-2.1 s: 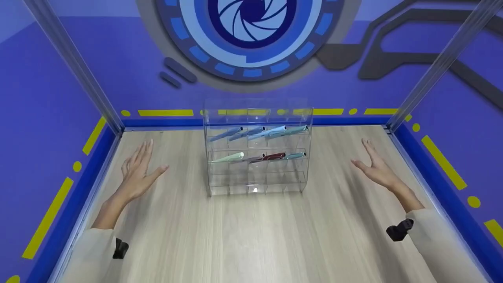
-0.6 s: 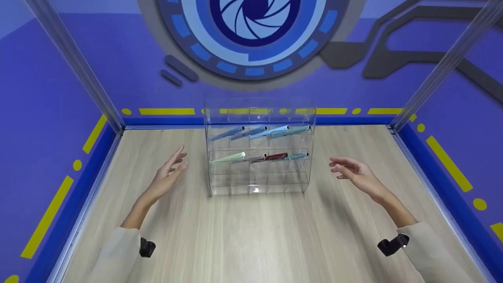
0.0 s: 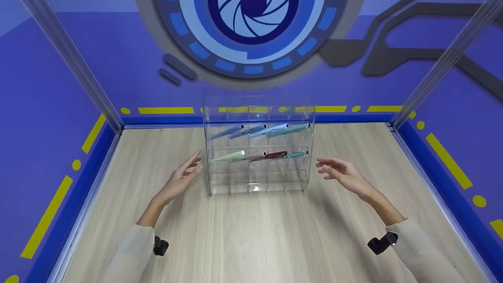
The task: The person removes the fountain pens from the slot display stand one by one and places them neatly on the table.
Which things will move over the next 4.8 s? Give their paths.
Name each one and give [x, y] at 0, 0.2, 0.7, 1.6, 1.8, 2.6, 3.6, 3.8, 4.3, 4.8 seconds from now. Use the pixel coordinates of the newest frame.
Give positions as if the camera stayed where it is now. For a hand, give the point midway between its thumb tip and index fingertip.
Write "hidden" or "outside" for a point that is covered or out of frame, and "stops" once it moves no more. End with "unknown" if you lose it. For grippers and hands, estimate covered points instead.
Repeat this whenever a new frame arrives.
teal fountain pen: [296, 155] [296, 155] [296, 155] [295, 155] [297, 154] [310, 151] [329, 167] [328, 174] [323, 185] [319, 192]
left hand: [203, 163] [206, 163] [210, 163] [214, 167] [214, 168] [213, 169] [213, 160] stops
right hand: [322, 168] [319, 166] [313, 160] [295, 157] [297, 157] [315, 152] [332, 157] [330, 165] [325, 178] [320, 185]

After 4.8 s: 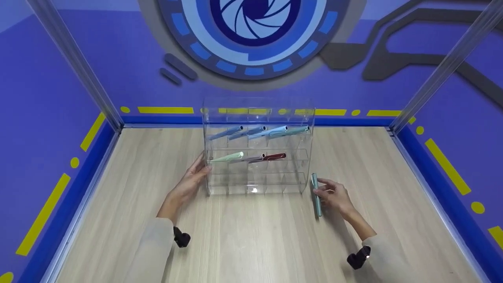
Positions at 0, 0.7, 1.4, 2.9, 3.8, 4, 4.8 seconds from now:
teal fountain pen: [317, 195] [315, 200] [315, 205] stops
right hand: [318, 188] [315, 193] [315, 197] [299, 168] [282, 159] [278, 159] [286, 160]

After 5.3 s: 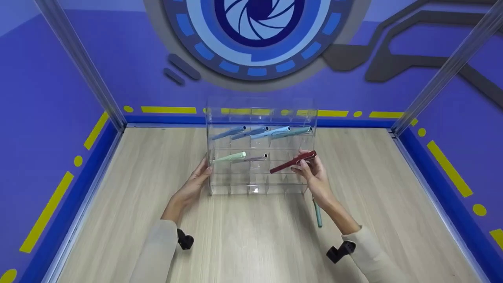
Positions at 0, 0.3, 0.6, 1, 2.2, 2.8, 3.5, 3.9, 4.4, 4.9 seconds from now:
dark red fountain pen: [293, 162] [304, 165] [319, 170] [329, 175] [336, 193] [331, 201] [329, 201] [328, 203] stops
right hand: [303, 159] [311, 159] [325, 160] [334, 166] [336, 186] [331, 195] [328, 198] [328, 199] [333, 194] [309, 184]

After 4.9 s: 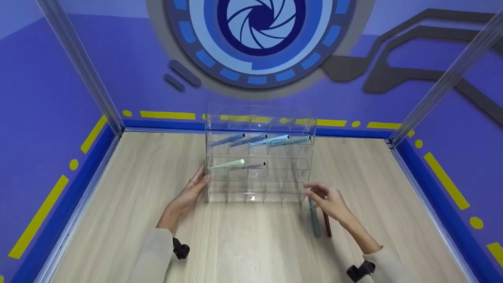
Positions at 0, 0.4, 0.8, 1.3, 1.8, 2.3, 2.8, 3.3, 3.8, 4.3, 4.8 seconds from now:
pale lilac fountain pen: [255, 166] [255, 166] [255, 166] [256, 167] [256, 166] [269, 165] [292, 170] [313, 177] [333, 184] [346, 192] [343, 204]
right hand: [308, 193] [286, 172] [270, 168] [259, 167] [261, 169] [278, 167] [302, 170] [322, 170] [339, 177] [352, 185] [346, 197]

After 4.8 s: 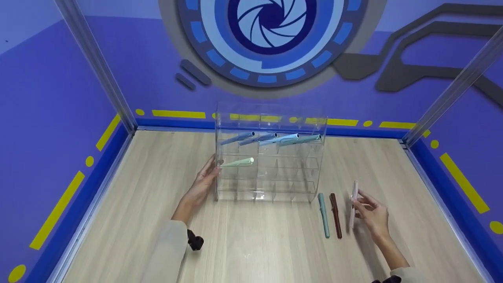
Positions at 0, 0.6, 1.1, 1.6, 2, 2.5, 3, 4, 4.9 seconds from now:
pale lilac fountain pen: [354, 204] [348, 214] stops
pale green fountain pen: [239, 163] [239, 163] [239, 163] [239, 163] [239, 163] [239, 163] [239, 163] [238, 163] [287, 169]
right hand: [357, 197] [349, 208] [348, 210] [351, 201] [332, 190] [297, 184] [266, 174] [245, 165] [297, 162]

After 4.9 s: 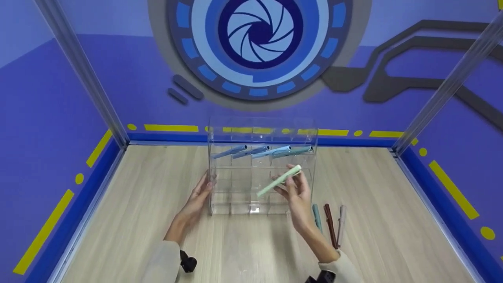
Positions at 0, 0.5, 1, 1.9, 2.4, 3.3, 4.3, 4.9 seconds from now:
pale green fountain pen: [280, 181] [312, 188] [330, 198] [355, 215] [353, 226] stops
right hand: [290, 174] [319, 176] [338, 187] [362, 204] [356, 216] [353, 217] [357, 211] [337, 192]

